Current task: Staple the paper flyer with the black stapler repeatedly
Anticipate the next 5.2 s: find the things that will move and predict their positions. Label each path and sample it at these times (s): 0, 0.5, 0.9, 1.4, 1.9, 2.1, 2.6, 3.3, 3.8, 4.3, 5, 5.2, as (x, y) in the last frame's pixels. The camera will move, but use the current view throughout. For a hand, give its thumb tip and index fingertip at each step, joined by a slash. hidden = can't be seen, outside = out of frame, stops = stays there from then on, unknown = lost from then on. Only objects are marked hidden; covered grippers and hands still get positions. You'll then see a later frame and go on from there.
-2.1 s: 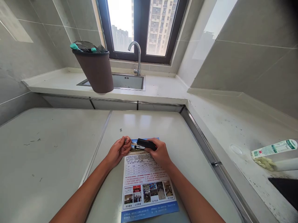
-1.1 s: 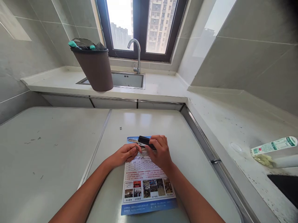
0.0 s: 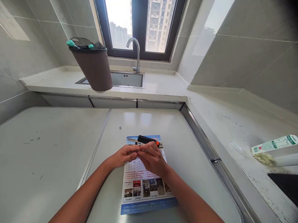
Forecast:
small strip of staples: (120, 128) (120, 128) (120, 128) (120, 128) (124, 132) (126, 133) (131, 138) (132, 139) (133, 139) hidden hidden hidden
left hand: (139, 155)/(146, 155) (120, 132)/(124, 140) (115, 133)/(116, 139) (119, 134)/(120, 127) (121, 135)/(123, 135) (122, 135)/(126, 133) (128, 137)/(133, 137) (129, 137)/(133, 138) (131, 139)/(131, 140) (133, 141)/(134, 140) (134, 142)/(136, 141) (134, 142)/(136, 142)
right hand: (140, 155)/(136, 156) (170, 132)/(168, 133) (168, 134)/(166, 129) (167, 135)/(164, 135) (167, 135)/(164, 135) (166, 134)/(163, 134) (162, 134)/(159, 136) (162, 134)/(159, 136) (162, 135)/(159, 136) (147, 146)/(144, 139) stops

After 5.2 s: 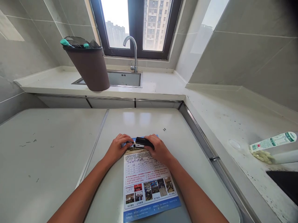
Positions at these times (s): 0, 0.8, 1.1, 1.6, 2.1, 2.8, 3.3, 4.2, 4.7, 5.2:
black stapler: (144, 144) (147, 143) (147, 146) (143, 147) (161, 133) (160, 136) (158, 146) stops
printed paper flyer: (148, 177) (148, 177) (148, 177) (148, 177) (144, 173) (130, 165) (130, 164) (127, 164) stops
left hand: (132, 143)/(135, 142) (128, 140)/(129, 140) (130, 147)/(130, 143) (132, 146)/(132, 144) (130, 141)/(133, 138) (118, 134)/(121, 133) stops
right hand: (146, 146)/(143, 140) (148, 145)/(145, 140) (147, 149)/(144, 142) (142, 151)/(141, 143) (161, 134)/(162, 130) (162, 138)/(159, 132) (156, 138)/(159, 146) (157, 136)/(159, 143) (156, 136)/(158, 144) (155, 138)/(157, 145)

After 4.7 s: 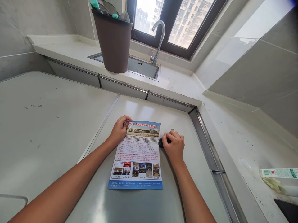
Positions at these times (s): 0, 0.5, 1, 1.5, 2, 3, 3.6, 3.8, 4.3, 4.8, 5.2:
black stapler: (163, 142) (162, 142) (166, 142) (172, 137) (150, 136) (169, 151) (172, 155) stops
printed paper flyer: (138, 154) (138, 155) (139, 157) (141, 159) (142, 164) (186, 189) (201, 177) stops
left hand: (128, 122)/(132, 122) (128, 122)/(132, 122) (128, 122)/(132, 122) (129, 123)/(134, 122) (131, 124)/(134, 121) (124, 117)/(125, 117) (125, 118)/(123, 120) (127, 122)/(123, 124) (127, 122)/(123, 125) (125, 123)/(121, 125) (122, 122)/(124, 123)
right hand: (166, 134)/(166, 142) (164, 135)/(164, 143) (172, 133)/(169, 139) (171, 139)/(173, 136) (152, 138)/(152, 132) (171, 152)/(170, 146) (191, 139)/(190, 146) (189, 138)/(189, 145) stops

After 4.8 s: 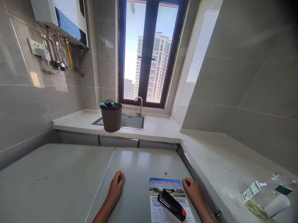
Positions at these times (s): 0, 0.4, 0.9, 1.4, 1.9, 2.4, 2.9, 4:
printed paper flyer: (169, 202) (169, 202) (169, 204) (151, 199) (116, 199) stops
left hand: (124, 177)/(121, 180) (122, 176)/(123, 177) (95, 181)/(94, 173) (94, 181)/(93, 173) stops
right hand: (183, 179)/(187, 187) (183, 179)/(186, 187) (174, 178)/(173, 180) (150, 179)/(150, 170) (117, 183)/(119, 169) (129, 179)/(127, 169) (173, 181)/(169, 176) (175, 183)/(170, 178)

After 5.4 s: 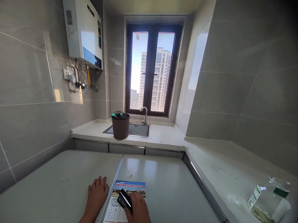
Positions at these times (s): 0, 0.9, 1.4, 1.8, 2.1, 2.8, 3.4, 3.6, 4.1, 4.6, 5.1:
black stapler: (126, 201) (152, 205) (152, 206) (151, 207) (150, 208) (150, 207) (151, 208) (151, 208) (151, 208) (149, 207) (147, 212)
printed paper flyer: (126, 203) (149, 203) stops
left hand: (104, 185)/(105, 178) (105, 185)/(105, 179) (130, 197)/(134, 197) (133, 207)/(137, 208) (133, 210)/(138, 208) (133, 210)/(138, 208) (136, 218)/(141, 204) (137, 216)/(140, 205) (137, 215)/(141, 205) (137, 211)/(138, 207) (136, 206)/(136, 205)
right hand: (128, 209)/(127, 199) (156, 210)/(154, 203) (156, 211)/(154, 203) (157, 212)/(154, 206) (156, 213)/(153, 203) (163, 204)/(161, 209) (165, 201)/(165, 211) (164, 201)/(165, 210) (163, 200)/(163, 209) (152, 213)/(154, 200) (152, 216)/(153, 209)

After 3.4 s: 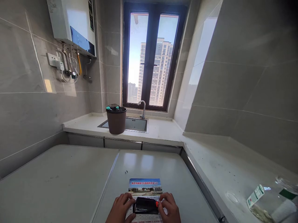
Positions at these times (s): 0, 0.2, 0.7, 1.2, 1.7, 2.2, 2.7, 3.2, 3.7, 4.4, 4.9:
black stapler: (146, 206) (147, 205) (146, 205) (145, 205) (142, 211) (139, 208) (135, 212) (152, 210) (145, 216) (151, 213) (151, 213)
left hand: (131, 216)/(136, 202) (132, 214)/(135, 202) (131, 213)/(136, 202) (132, 209)/(132, 205) (130, 206)/(130, 204) (127, 201)/(129, 194) (119, 201)/(127, 190) (119, 196)/(124, 187) (124, 213)/(130, 201) (111, 193)/(116, 195) (110, 193)/(113, 191)
right hand: (161, 200)/(161, 209) (161, 199)/(161, 209) (159, 198)/(159, 207) (147, 211)/(149, 198) (147, 215)/(148, 208) (141, 215)/(138, 203) (139, 218)/(132, 209) (151, 217)/(151, 207) (137, 216)/(138, 212) (159, 187)/(158, 188) (167, 173)/(167, 174)

